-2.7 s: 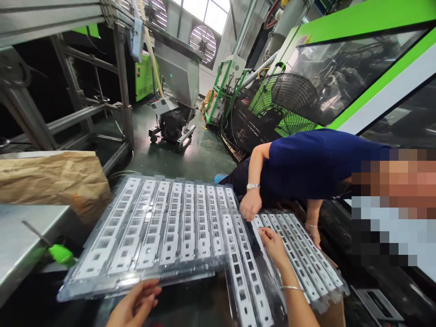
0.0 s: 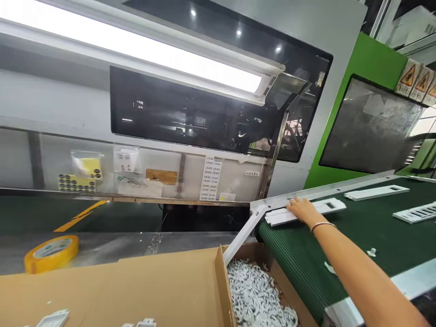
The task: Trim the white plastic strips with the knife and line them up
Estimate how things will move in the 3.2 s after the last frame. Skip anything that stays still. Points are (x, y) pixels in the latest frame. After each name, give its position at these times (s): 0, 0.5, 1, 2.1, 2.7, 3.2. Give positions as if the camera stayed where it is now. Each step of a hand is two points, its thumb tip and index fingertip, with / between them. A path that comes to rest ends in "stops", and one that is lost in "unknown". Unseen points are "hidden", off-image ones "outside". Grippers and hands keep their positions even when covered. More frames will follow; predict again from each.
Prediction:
white plastic strip with square hole: (305, 212) outside hidden hidden hidden hidden
right hand: (288, 212)/(287, 208) outside outside unknown

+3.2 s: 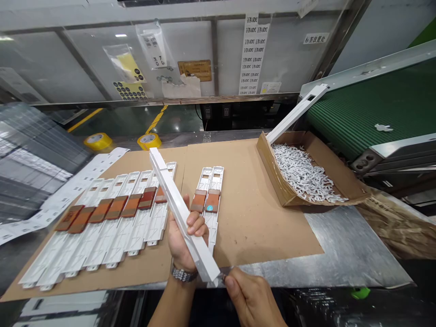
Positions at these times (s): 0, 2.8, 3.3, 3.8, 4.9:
white plastic strip with square hole: (184, 216) (242, 229) (185, 204) (187, 206) (189, 204)
metal utility knife: (225, 273) (282, 208) (254, 249) (240, 257) (225, 273)
right hand: (227, 276)/(238, 299) (275, 192)/(270, 184) (252, 231)/(245, 221) (241, 263)/(232, 269) (224, 269)/(228, 288)

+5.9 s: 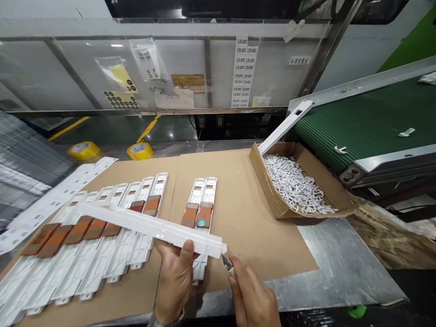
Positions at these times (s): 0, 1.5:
white plastic strip with square hole: (153, 228) (241, 254)
metal utility knife: (228, 265) (277, 241)
left hand: (190, 236)/(166, 220) (238, 289)/(232, 249)
right hand: (233, 281)/(229, 256) (276, 247)/(274, 232)

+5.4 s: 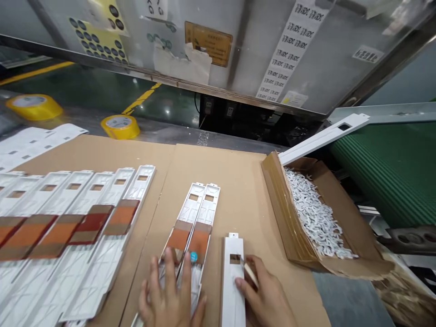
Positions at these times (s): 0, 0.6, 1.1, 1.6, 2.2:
white plastic strip with square hole: (233, 289) (224, 288) (221, 281) stops
metal utility knife: (249, 272) (233, 259) (233, 240) (231, 250) (231, 250)
ribbed white strip with orange block: (176, 247) (154, 246) stops
ribbed white strip with blue-dotted orange block: (198, 250) (179, 244) stops
left hand: (193, 283)/(186, 253) (186, 277)/(172, 251) (233, 304)/(234, 283) unknown
right hand: (243, 273)/(245, 256) (231, 258)/(233, 248) (238, 240)/(240, 244) (237, 249)/(238, 252) (236, 249)/(237, 253)

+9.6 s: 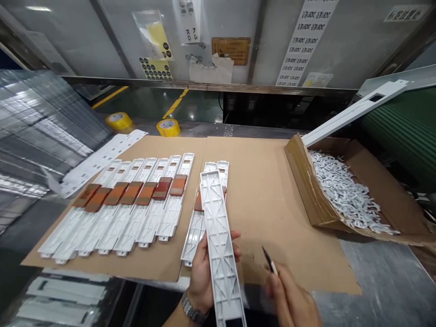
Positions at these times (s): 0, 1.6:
right hand: (271, 272)/(262, 266) (226, 214)/(216, 192)

